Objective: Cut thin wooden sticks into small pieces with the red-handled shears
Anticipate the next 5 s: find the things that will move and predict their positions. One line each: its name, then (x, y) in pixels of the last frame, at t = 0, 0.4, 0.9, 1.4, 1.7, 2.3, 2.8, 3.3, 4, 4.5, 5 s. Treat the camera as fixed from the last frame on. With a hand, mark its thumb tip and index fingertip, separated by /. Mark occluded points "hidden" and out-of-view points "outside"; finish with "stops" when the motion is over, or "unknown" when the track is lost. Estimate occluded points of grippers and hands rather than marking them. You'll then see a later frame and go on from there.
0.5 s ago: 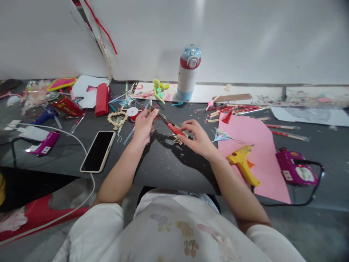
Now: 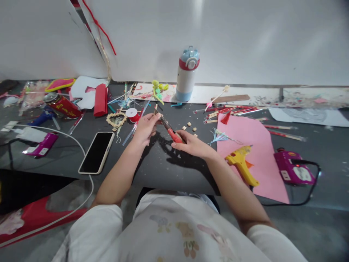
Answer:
thin wooden stick: (155, 111) (155, 111) (155, 112) (155, 113) (155, 113) (155, 114) (156, 114) (156, 113) (156, 112) (145, 111) (144, 112)
left hand: (161, 113)/(161, 118) (157, 113)/(161, 115) (155, 115)/(158, 121) (154, 116)/(156, 123) (155, 116)/(156, 122) (155, 116)/(156, 124) (156, 114)/(157, 123) (157, 114)/(159, 119) (155, 113)/(156, 114) (175, 131)/(175, 126) (181, 138)/(180, 129)
right hand: (172, 144)/(174, 137) (173, 144)/(176, 139) (175, 142)/(177, 140) (182, 140)/(177, 141) (182, 140)/(178, 143) (181, 134)/(178, 143) (174, 146)/(173, 141) (174, 146)/(174, 140) (175, 143)/(177, 141) (174, 141)/(174, 135) (172, 144)/(170, 126)

